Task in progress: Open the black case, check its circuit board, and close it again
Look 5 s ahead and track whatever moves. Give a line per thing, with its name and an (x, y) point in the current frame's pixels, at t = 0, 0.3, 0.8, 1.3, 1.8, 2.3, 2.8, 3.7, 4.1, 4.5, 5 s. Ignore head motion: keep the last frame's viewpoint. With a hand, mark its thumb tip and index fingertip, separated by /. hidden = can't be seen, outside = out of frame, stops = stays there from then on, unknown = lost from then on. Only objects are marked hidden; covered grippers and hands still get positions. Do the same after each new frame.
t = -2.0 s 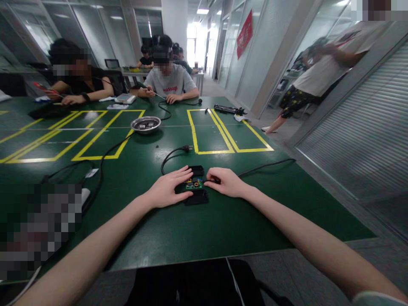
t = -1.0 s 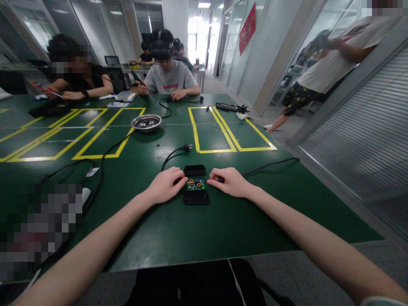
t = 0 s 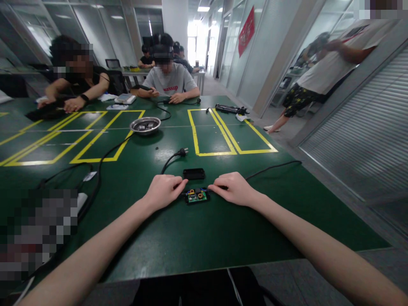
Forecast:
green circuit board with black power cord: (196, 196) (197, 193) (196, 189) (196, 190) (197, 188) (197, 188) (197, 187) (199, 194) hidden hidden hidden
black case top cover: (194, 173) (194, 173) (194, 173) (194, 173) (194, 173) (194, 173) (195, 175) (193, 189) (196, 190) (199, 188) (199, 189)
left hand: (187, 181)/(176, 194) (187, 181)/(177, 194) (186, 178)/(177, 191) (188, 179)/(179, 191) (188, 178)/(181, 188) (187, 177)/(180, 187) (186, 177)/(189, 165) (190, 196)/(192, 186) (191, 199)/(195, 189) (191, 194)/(193, 187) (196, 194)/(196, 185)
right hand: (207, 188)/(217, 196) (206, 188)/(216, 194) (209, 182)/(215, 189) (207, 184)/(212, 190) (205, 182)/(210, 188) (205, 179)/(214, 187) (204, 179)/(213, 186) (206, 188)/(202, 183) (205, 194)/(204, 187) (203, 201)/(202, 186) (201, 196)/(196, 185)

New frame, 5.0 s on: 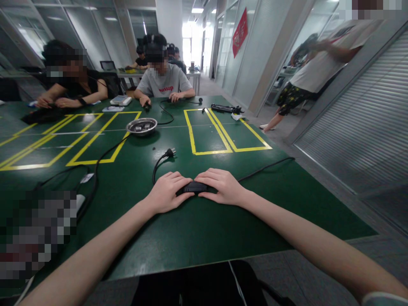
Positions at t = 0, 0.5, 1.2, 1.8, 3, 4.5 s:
black case top cover: (195, 186) (192, 186) (194, 187) (191, 187) (255, 146) (259, 148)
black case bottom half: (195, 191) (193, 192) (194, 192) (194, 193) (255, 150) (259, 153)
right hand: (199, 193)/(193, 184) (199, 195)/(194, 188) (198, 195)/(198, 186) (197, 199)/(186, 182) (250, 148)/(256, 144) (251, 149)/(256, 149)

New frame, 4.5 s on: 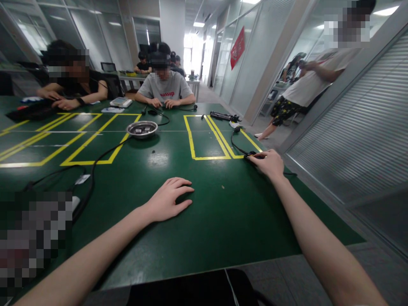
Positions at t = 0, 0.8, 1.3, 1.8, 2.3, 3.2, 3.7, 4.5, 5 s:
green circuit board with black power cord: hidden (234, 164) (204, 201) (210, 190) (203, 190) (192, 191) (191, 191) stops
black case top cover: (255, 156) (230, 158) (197, 187) (197, 178) stops
black case bottom half: (255, 161) (234, 168) (206, 210) (200, 209) (199, 207) (196, 202) (193, 202) stops
left hand: (191, 201)/(195, 194) (190, 201)/(196, 192) (197, 213)/(194, 202) (189, 205)/(192, 188) (189, 203)/(188, 188) (185, 197)/(189, 188) (179, 200)/(188, 188) (187, 201)/(188, 183) (187, 199)/(188, 183)
right hand: (248, 157)/(253, 157) (227, 168)/(227, 163) (202, 207)/(195, 195) (217, 193)/(209, 184) (210, 189)/(215, 190) (201, 192)/(204, 192) (200, 191)/(203, 191) (198, 188)/(200, 188) (198, 189)/(201, 188)

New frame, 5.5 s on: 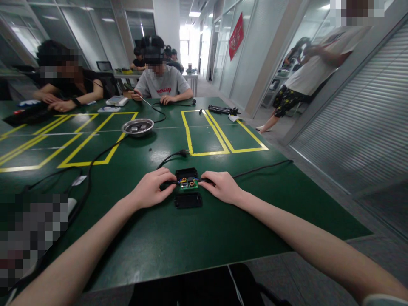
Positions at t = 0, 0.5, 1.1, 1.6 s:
green circuit board with black power cord: (188, 184) (188, 201) (189, 199) (189, 192)
left hand: (174, 185)/(176, 184) (171, 201)/(168, 204) (173, 201)/(169, 205) (176, 194)/(172, 199)
right hand: (198, 183)/(201, 184) (198, 199)/(202, 199) (201, 192)/(204, 198) (200, 182)/(205, 188)

